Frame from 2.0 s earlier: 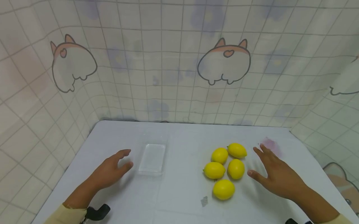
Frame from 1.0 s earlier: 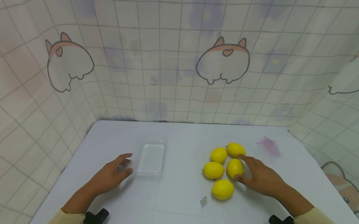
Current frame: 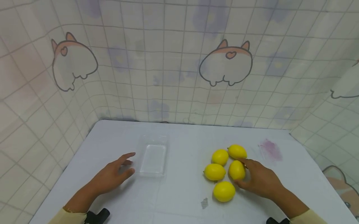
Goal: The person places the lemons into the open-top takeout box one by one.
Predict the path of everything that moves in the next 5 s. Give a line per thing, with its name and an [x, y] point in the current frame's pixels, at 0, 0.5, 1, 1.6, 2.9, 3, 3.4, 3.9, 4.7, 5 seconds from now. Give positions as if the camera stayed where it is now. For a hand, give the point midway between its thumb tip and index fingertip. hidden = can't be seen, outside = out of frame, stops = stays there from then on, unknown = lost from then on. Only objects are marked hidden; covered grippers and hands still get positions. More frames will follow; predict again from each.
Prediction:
yellow lemon: [237, 170] [236, 161] [228, 156] [219, 154] [193, 155] [190, 155] [184, 157] [177, 158] [167, 161] [152, 152]
right hand: [234, 169] [233, 159] [227, 155] [215, 152] [190, 153] [188, 153] [182, 154] [175, 154] [165, 156] [166, 157]

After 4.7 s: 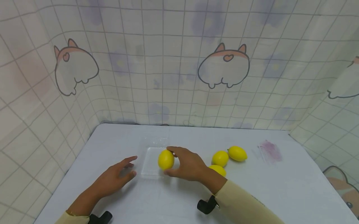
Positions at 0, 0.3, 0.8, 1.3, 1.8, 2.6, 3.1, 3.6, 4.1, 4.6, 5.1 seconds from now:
yellow lemon: [166, 160] [150, 151] stops
yellow lemon: [222, 193] [222, 193] [222, 193] [222, 193] [222, 193] [222, 193] [222, 193] [224, 193] [223, 193] [223, 184] [216, 173]
right hand: [166, 158] [166, 159] [175, 158] [187, 156] [201, 156] [215, 166] [223, 177] [222, 187] [221, 189] [222, 180] [216, 170]

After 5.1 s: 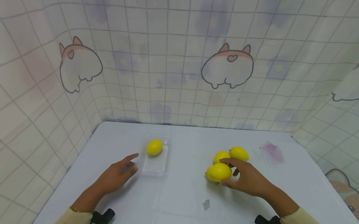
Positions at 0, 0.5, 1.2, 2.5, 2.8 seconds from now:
yellow lemon: [220, 173] [210, 165] [195, 160] [174, 158] [169, 159]
right hand: [218, 170] [208, 162] [194, 158] [174, 156] [170, 157]

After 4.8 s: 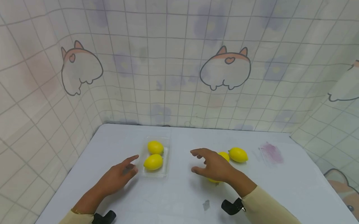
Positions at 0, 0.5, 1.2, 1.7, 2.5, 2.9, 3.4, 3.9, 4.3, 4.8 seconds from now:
yellow lemon: [214, 180] [214, 180] [214, 180] [214, 171] [210, 170] [206, 169] [195, 163] [183, 161] [175, 159] [166, 160]
right hand: [190, 159] [201, 163] [213, 166] [214, 170] [211, 171] [207, 169] [199, 164] [190, 160] [181, 158] [171, 158]

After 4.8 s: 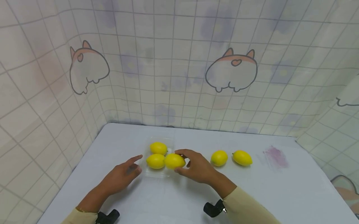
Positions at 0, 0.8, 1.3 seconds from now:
yellow lemon: [174, 162] [163, 163] [161, 166]
right hand: [174, 159] [164, 161] [161, 162]

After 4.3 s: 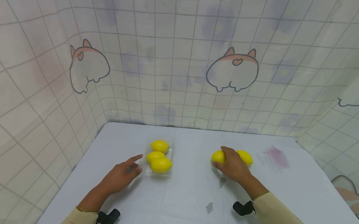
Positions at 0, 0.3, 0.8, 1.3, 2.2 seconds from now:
yellow lemon: [219, 158] [218, 158] [214, 156] [206, 153] [188, 148]
right hand: [216, 154] [215, 154] [211, 152] [202, 150] [187, 146]

